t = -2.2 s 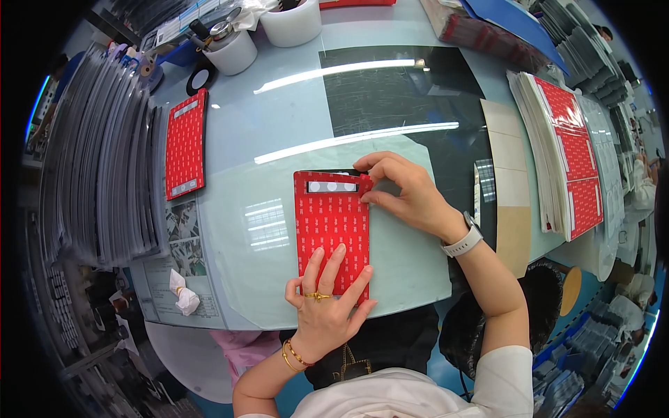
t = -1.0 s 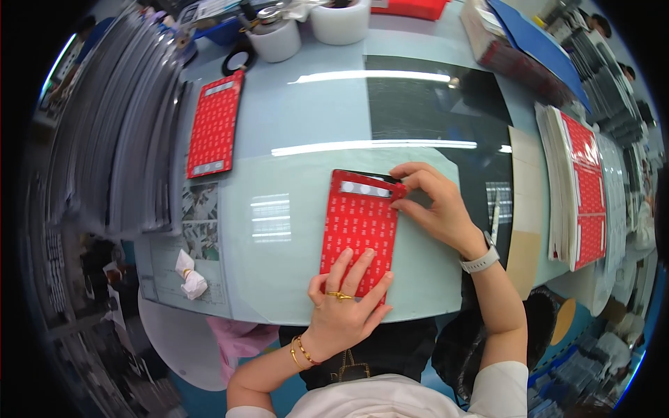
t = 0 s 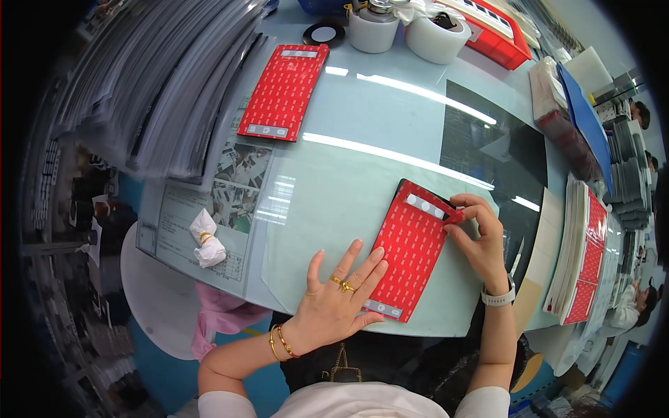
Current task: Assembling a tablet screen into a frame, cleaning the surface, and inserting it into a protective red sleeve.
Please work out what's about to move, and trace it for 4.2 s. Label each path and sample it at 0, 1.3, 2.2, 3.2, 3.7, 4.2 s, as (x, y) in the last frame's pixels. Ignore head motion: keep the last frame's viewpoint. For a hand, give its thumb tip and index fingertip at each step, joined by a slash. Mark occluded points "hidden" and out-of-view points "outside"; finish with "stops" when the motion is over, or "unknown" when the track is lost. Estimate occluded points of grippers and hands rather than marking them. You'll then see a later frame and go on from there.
tablet panel with red adhesive backing: (409, 252) (407, 252) (377, 299) (376, 326) (378, 329) (384, 331)
left hand: (382, 317)/(380, 265) (367, 310)/(360, 270) (350, 349)/(356, 344) (347, 367)/(355, 362) (347, 371)/(354, 368) (349, 373)/(356, 370)
right hand: (449, 228)/(458, 221) (452, 217)/(462, 212) (428, 247)/(425, 234) (395, 330)/(422, 272) (418, 311)/(421, 283) (427, 299)/(427, 292)

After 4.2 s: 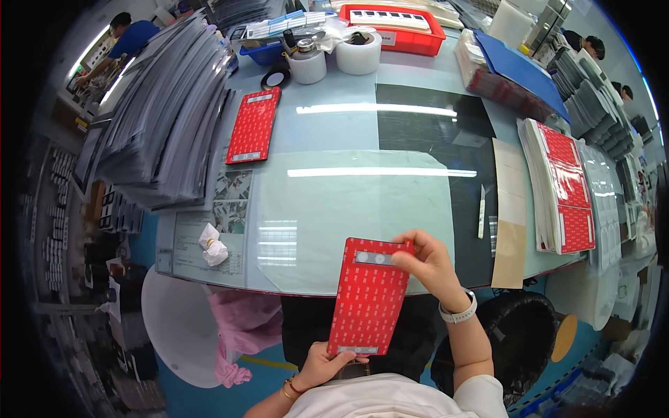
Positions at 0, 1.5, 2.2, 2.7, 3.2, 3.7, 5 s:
left hand: (353, 352)/(361, 350) (355, 354)/(361, 349) (355, 350)/(361, 347) (359, 358)/(364, 351) (351, 338)/(355, 317) (352, 330)/(359, 305) (349, 314)/(354, 301)
right hand: (392, 252)/(394, 249) (375, 263)/(388, 266) (357, 287)/(378, 247) (367, 242)/(378, 254) (369, 213)/(382, 233) (362, 219)/(378, 232) (361, 222)/(378, 234)

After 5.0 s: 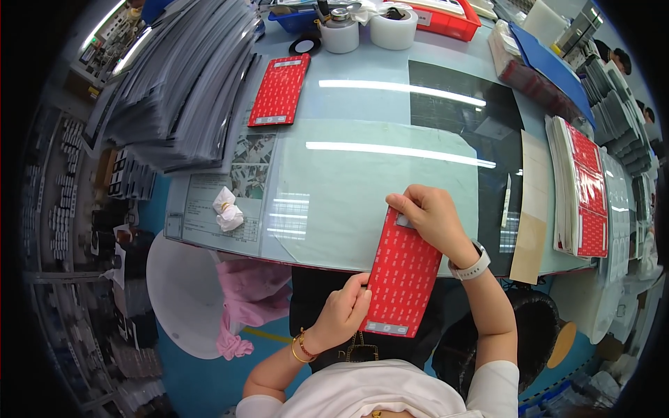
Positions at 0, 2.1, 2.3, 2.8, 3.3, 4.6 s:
tablet panel with red adhesive backing: (403, 274) (387, 255) (384, 254) (368, 248) (346, 226) (352, 289)
left hand: (367, 292)/(372, 278) (359, 266)/(363, 252) (358, 266)/(361, 253) (336, 258)/(346, 247) (312, 242)/(323, 230) (314, 228)/(335, 239)
right hand: (389, 195)/(404, 210) (415, 156)/(409, 159) (408, 186)/(420, 162) (423, 180)/(409, 190) (384, 260)/(370, 251) (385, 233)/(366, 244)

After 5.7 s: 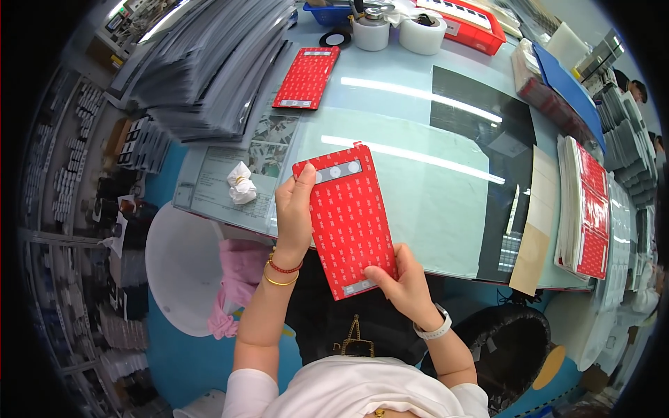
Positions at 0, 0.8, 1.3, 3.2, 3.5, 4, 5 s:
tablet panel with red adhesive backing: (349, 222) (404, 194) (396, 202) (396, 189) (395, 190) (386, 195) (394, 198)
left hand: (303, 166)/(326, 176) (367, 241)/(371, 220) (356, 241)/(365, 220) (360, 258)/(364, 225) (352, 253)/(361, 223) (346, 250)/(357, 224) (338, 254)/(357, 230)
right hand: (367, 271)/(378, 253) (431, 239)/(414, 230) (424, 245)/(411, 226) (422, 252)/(403, 249) (421, 252)/(403, 244) (420, 253)/(399, 243) (421, 256)/(410, 238)

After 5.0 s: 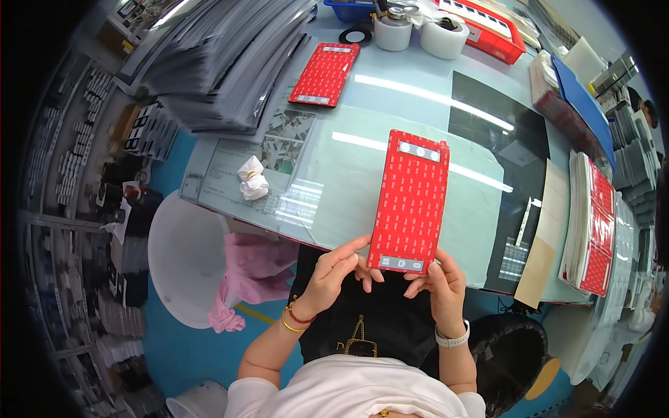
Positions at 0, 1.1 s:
tablet panel with red adhesive backing: (411, 203) (392, 226)
left hand: (352, 256)/(372, 232) (357, 241)/(358, 222)
right hand: (434, 263)/(423, 243) (424, 268)/(410, 253)

